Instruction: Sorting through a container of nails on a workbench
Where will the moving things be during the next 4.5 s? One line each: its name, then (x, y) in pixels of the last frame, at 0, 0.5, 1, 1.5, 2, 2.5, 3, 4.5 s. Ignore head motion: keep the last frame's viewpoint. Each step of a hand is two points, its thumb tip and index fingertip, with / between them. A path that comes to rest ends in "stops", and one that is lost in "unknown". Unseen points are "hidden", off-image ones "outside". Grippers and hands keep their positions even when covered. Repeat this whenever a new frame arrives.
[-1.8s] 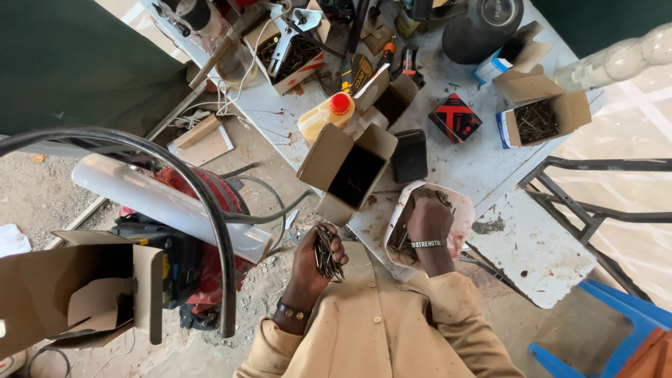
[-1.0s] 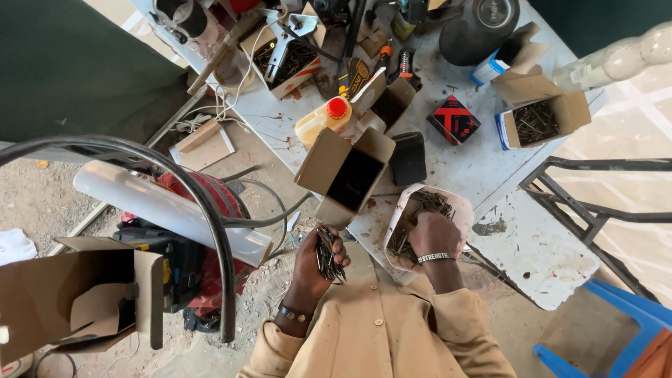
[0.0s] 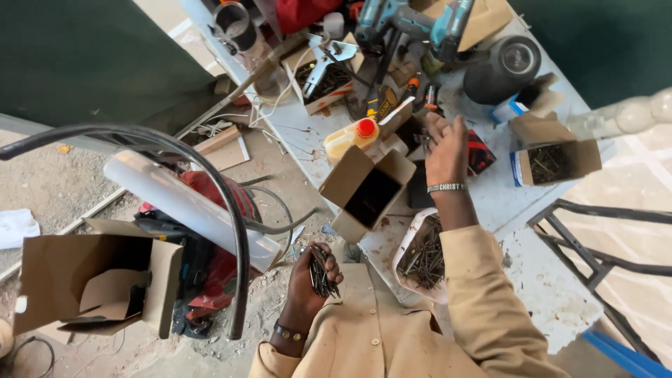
bunch of steel nails: (321, 272) (325, 268) (353, 266) (360, 273) stops
left hand: (312, 243)/(327, 252) (315, 238)/(330, 246) (348, 238)/(364, 250) (359, 244)/(373, 257) (363, 245)/(379, 256) (365, 246)/(383, 255) (363, 245)/(381, 255) (359, 249)/(378, 256)
right hand: (461, 119)/(429, 112) (463, 233)/(458, 244) (404, 265)/(408, 247) (413, 249)/(450, 221) (420, 280)/(427, 259) (423, 264)/(439, 241) (442, 251)/(439, 235) (429, 269)/(438, 249)

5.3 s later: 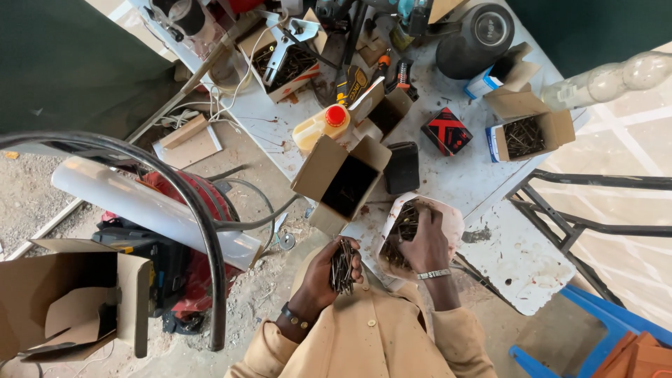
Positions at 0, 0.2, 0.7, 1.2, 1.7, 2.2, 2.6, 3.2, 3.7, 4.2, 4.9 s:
bunch of steel nails: (342, 266) (340, 266) (338, 267) (341, 268) (346, 267) (367, 267) (406, 258) (420, 236) (427, 233) stops
small handful of shiny nails: hidden hidden (421, 226) (430, 234) (434, 236) (441, 242) (440, 255) (433, 239) hidden hidden hidden
left hand: (339, 240)/(359, 246) (337, 241)/(357, 246) (334, 240)/(353, 246) (338, 241)/(357, 247) (343, 240)/(362, 247) (365, 236)/(386, 246) (409, 230)/(423, 238) (413, 207)/(427, 213) (419, 202)/(437, 205) (425, 206)/(438, 213) (424, 209)/(443, 215)
right hand: (394, 239)/(415, 206) (394, 233)/(410, 206) (416, 232)/(421, 219) (428, 241)/(437, 230) (434, 241)/(444, 229) (439, 248)/(442, 234) (446, 259)/(445, 244) (440, 253)/(436, 230) (453, 247)/(436, 226) (450, 238)/(441, 231) (480, 237)/(474, 232)

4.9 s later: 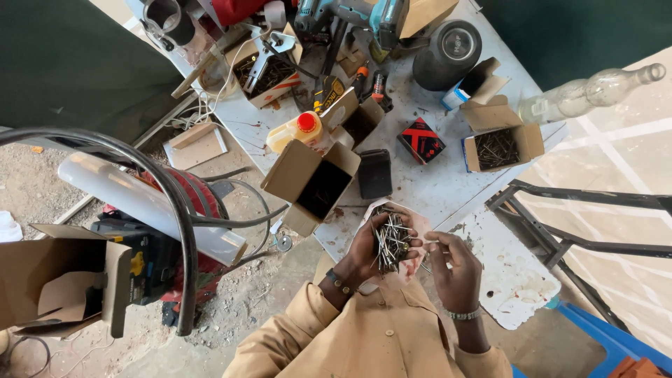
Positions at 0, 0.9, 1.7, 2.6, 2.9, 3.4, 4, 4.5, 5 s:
bunch of steel nails: (391, 242) (393, 240) (337, 250) (318, 253) (318, 250) (326, 262) stops
few small screws: hidden hidden hidden hidden hidden hidden (403, 231) (421, 246) hidden
left hand: (390, 214)/(408, 221) (388, 214)/(409, 219) (325, 223)/(345, 224) (307, 226)/(331, 226) (310, 222)/(333, 224) (322, 232)/(344, 238) (319, 229)/(335, 237) stops
right hand: (435, 243)/(430, 237) (409, 274)/(408, 273) (423, 267)/(416, 264) (391, 238)/(392, 227) (383, 239)/(385, 232) (390, 229)/(391, 222) (391, 230)/(395, 230) (431, 233)/(427, 242) (394, 237)/(389, 232)

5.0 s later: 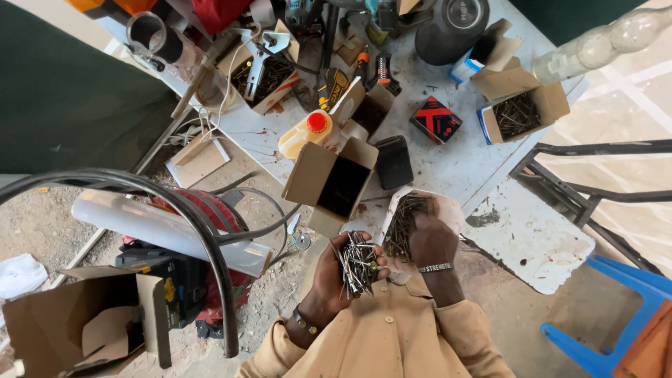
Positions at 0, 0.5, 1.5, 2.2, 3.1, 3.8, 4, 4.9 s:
right hand: (422, 225)/(416, 221) (428, 238)/(427, 247) (410, 221)/(415, 223) (431, 222)/(427, 222) (402, 222)/(419, 227) (416, 227)/(413, 225) (427, 228)/(422, 226) (407, 220)/(409, 222)

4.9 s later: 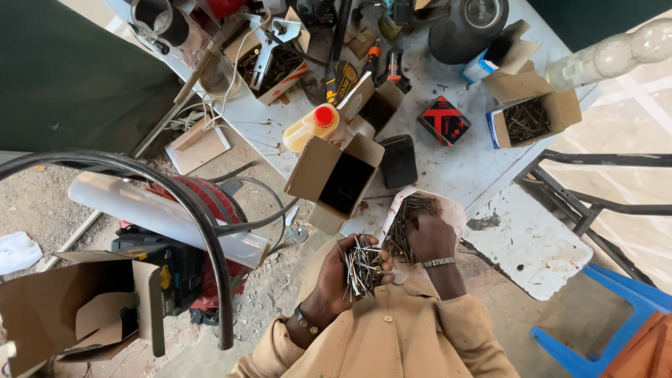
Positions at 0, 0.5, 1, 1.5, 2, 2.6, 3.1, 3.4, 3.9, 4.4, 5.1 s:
bunch of steel nails: (362, 267) (363, 265) (361, 267) (359, 268) (361, 269) (365, 275) (385, 298) (392, 314) (388, 303) (376, 290) (378, 287)
few small screws: hidden hidden hidden hidden (434, 229) (428, 236) (440, 244) (428, 267) (432, 240) (409, 230) (365, 195)
left hand: (354, 236)/(374, 244) (355, 236)/(374, 244) (352, 237)/(374, 245) (352, 237)/(372, 245) (355, 240)/(374, 247) (358, 244)/(376, 252) (370, 267)/(395, 272) (374, 287)/(394, 287) (369, 275)/(390, 276) (358, 264)/(380, 262) (359, 259)/(380, 259)
right hand: (409, 220)/(410, 222) (466, 227)/(455, 231) (426, 217)/(429, 202) (428, 213)/(426, 225) (460, 232)/(440, 213) (438, 221)/(426, 202) (436, 222)/(424, 218) (433, 251)/(419, 249) (439, 229)/(418, 218) (413, 231)/(402, 218) (375, 184)/(360, 186)

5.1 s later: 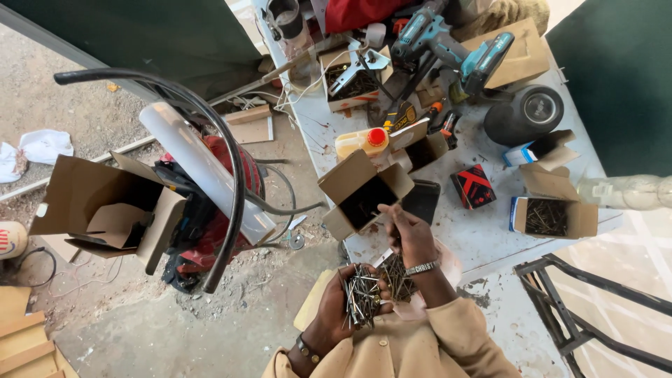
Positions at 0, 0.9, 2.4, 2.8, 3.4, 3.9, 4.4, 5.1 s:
bunch of steel nails: (362, 296) (362, 298) (375, 303) (372, 298) (372, 298) (370, 298) (362, 295) (358, 296)
white plastic tub of nails: (415, 277) (414, 273) (415, 247) stops
left hand: (355, 266)/(374, 273) (356, 266)/(373, 273) (371, 274)/(389, 282) (367, 268)/(386, 277) (368, 267)/(386, 276) (366, 268)/(384, 278) (357, 266)/(375, 274) (354, 266)/(372, 274)
right hand: (396, 209)/(381, 207) (472, 226)/(457, 224) (424, 254)/(420, 240) (408, 261)/(413, 255) (446, 251)/(445, 251) (419, 244)/(422, 244) (424, 245)/(425, 245) (439, 239)/(420, 232)

